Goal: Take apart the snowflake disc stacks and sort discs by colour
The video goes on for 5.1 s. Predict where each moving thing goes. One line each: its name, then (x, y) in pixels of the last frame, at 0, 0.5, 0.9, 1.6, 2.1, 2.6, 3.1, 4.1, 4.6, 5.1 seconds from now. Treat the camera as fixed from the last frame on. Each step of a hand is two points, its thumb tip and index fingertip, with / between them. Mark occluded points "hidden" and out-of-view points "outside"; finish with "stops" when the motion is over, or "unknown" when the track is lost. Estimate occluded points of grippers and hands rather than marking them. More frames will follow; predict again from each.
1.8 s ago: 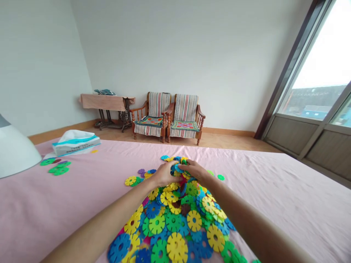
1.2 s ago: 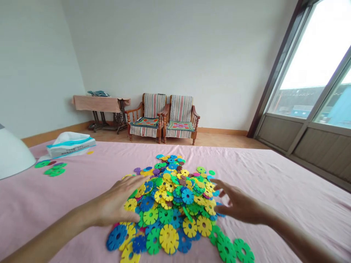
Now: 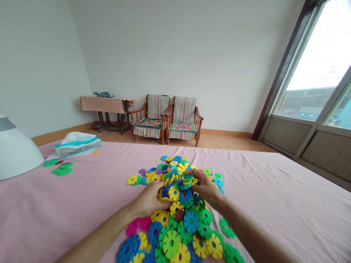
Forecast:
pile of multicoloured snowflake discs: (175, 210) (171, 215) (172, 216) (174, 210) (178, 209) (179, 201) (180, 206) (182, 198) (180, 204) (177, 205)
left hand: (171, 204)/(170, 192) (156, 196)/(160, 183) (161, 198)/(166, 186) (160, 178)/(160, 178) (171, 180)/(170, 177) (172, 221)/(176, 215) (170, 190)/(176, 181) (190, 166)/(189, 162) (180, 184)/(181, 184) (129, 206)/(135, 177)
right hand: (187, 189)/(184, 175) (178, 188)/(172, 187) (188, 190)/(186, 177) (200, 188)/(197, 178) (208, 185)/(204, 179) (186, 243)/(181, 215) (208, 190)/(203, 187) (208, 188)/(204, 185) (202, 196)/(200, 187) (213, 185)/(225, 170)

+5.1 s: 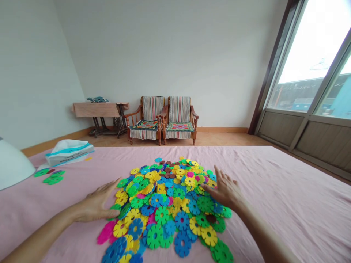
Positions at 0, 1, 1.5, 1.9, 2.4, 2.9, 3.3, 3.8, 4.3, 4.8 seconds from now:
pile of multicoloured snowflake discs: (167, 205) (174, 206) (175, 205) (179, 201) (176, 203) (169, 206) (171, 206) (172, 203) (175, 196) (175, 194)
left hand: (121, 209)/(127, 180) (183, 186)/(184, 167) (188, 164)/(186, 157) (194, 160)/(193, 158) (174, 181)/(173, 178) (115, 212)/(123, 199) (143, 216)/(150, 188) outside/(147, 224) (168, 202)/(169, 179) outside/(180, 244)
right hand: (203, 183)/(215, 167) (200, 193)/(197, 171) (197, 186)/(195, 171) (210, 176)/(208, 169) (210, 177)/(209, 170) (211, 178)/(211, 173) (209, 177)/(209, 173) outside/(182, 214) (185, 187)/(181, 171) outside/(229, 212)

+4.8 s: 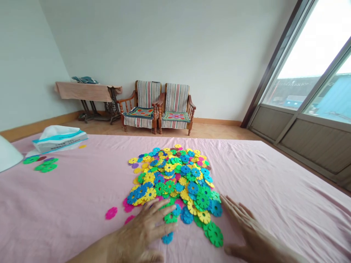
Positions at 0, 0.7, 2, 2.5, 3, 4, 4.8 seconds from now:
pile of multicoloured snowflake discs: (173, 184) (167, 175) (166, 177) (163, 179) (163, 179) (166, 184) (162, 184)
left hand: outside/(178, 227) (161, 206)/(165, 187) unknown
right hand: (228, 241)/(221, 200) (170, 187)/(168, 166) (171, 145)/(174, 143) (162, 158)/(166, 158) (177, 147)/(178, 147) (182, 165)/(180, 160) (181, 200)/(182, 168)

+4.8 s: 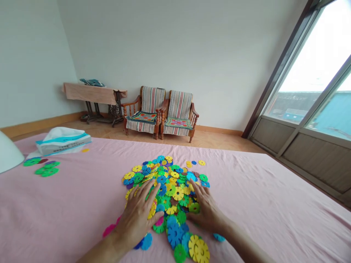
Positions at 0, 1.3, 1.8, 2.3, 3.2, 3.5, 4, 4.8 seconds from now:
pile of multicoloured snowflake discs: (169, 197) (166, 206) (164, 205) (163, 203) (161, 202) (168, 206) (170, 203) (164, 203)
left hand: (159, 210)/(160, 185) (164, 188)/(167, 165) (143, 173)/(144, 164) (153, 169)/(154, 174) (168, 173)/(172, 163) (181, 178)/(185, 165) outside/(216, 237) (143, 209)/(139, 176)
right hand: (188, 216)/(190, 180) (173, 183)/(175, 163) (187, 167)/(188, 161) (168, 182)/(167, 169) (169, 177)/(168, 157) (183, 179)/(180, 162) (218, 218)/(207, 183) (189, 212)/(187, 176)

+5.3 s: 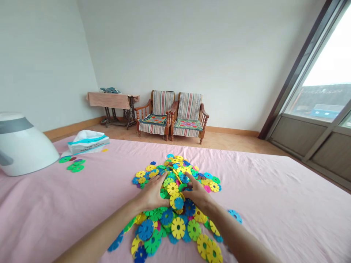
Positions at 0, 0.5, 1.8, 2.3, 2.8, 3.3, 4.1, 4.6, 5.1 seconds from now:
pile of multicoloured snowflake discs: (174, 205) (172, 208) (179, 197) (182, 198) (180, 197) (178, 197) (170, 196) (170, 199) (166, 194)
left hand: (174, 204)/(169, 172) (172, 179)/(172, 164) (185, 158)/(185, 155) (194, 165)/(194, 163) unknown

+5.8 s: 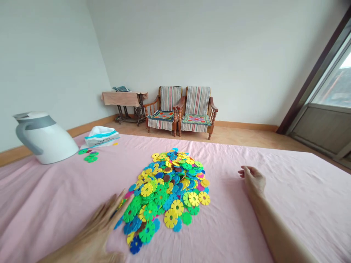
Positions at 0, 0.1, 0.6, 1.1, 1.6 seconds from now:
pile of multicoloured snowflake discs: (167, 190) (167, 190) (175, 183) (172, 179) (171, 178)
left hand: (126, 250)/(129, 197) (133, 246)/(135, 197) (167, 196)/(165, 168) (168, 198)/(175, 179) (167, 195)/(171, 177)
right hand: (243, 167)/(241, 168) (243, 167)/(240, 168) (243, 166)/(240, 168) (229, 167)/(228, 168) (207, 171)/(202, 163)

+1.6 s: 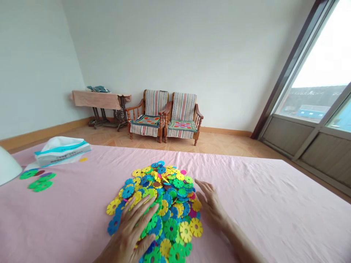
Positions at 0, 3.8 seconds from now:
right hand: (199, 192)/(193, 182) (187, 188)/(184, 179)

